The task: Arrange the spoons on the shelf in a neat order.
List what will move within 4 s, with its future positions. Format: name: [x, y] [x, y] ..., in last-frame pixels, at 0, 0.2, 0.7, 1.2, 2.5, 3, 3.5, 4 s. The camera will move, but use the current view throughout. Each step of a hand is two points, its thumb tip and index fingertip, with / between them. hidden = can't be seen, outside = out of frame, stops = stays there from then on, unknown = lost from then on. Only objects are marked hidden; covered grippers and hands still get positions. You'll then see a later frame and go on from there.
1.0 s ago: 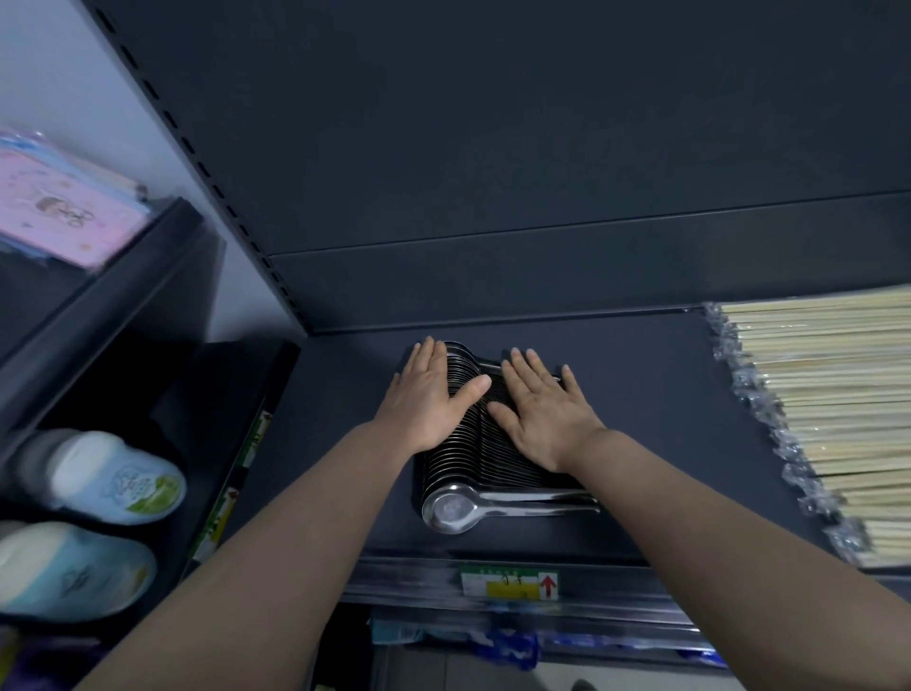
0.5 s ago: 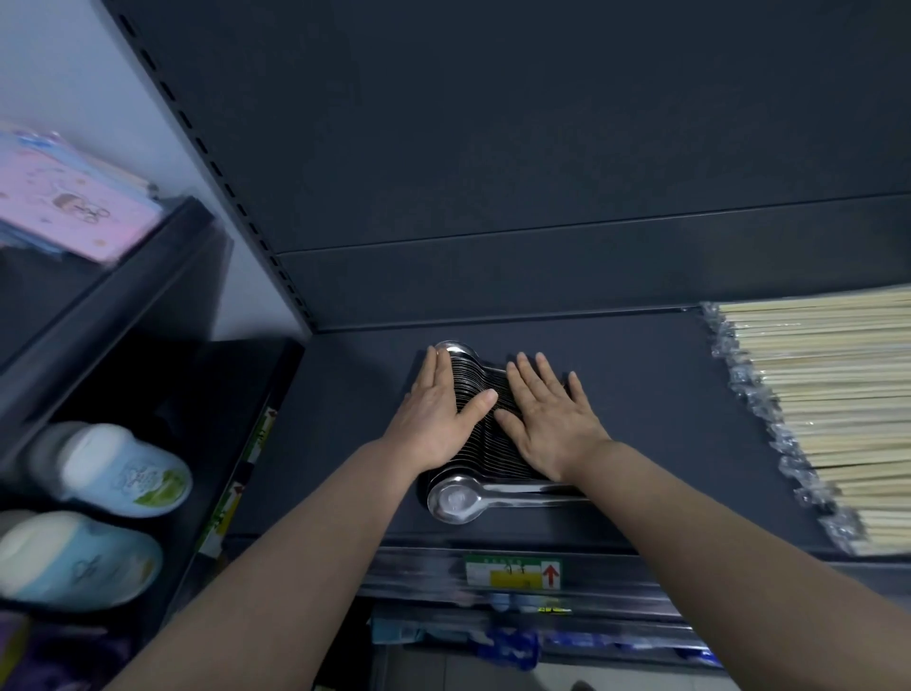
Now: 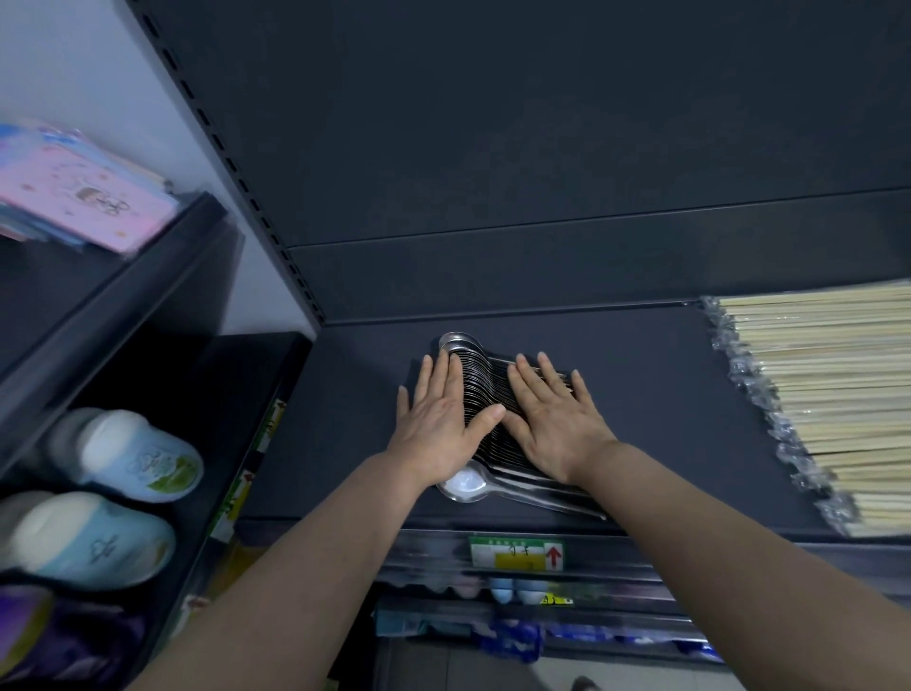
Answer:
left hand: [499, 402]/[453, 351] [497, 409]/[449, 357] [496, 423]/[450, 365] [490, 486]/[454, 382] [484, 450]/[453, 380] [485, 461]/[449, 389] [485, 471]/[441, 392] [484, 494]/[443, 408]
right hand: [502, 407]/[512, 361] [504, 412]/[511, 365] [498, 434]/[505, 380] [509, 485]/[516, 399] [492, 459]/[506, 400] [492, 467]/[507, 403] [498, 470]/[510, 405] [498, 484]/[506, 419]

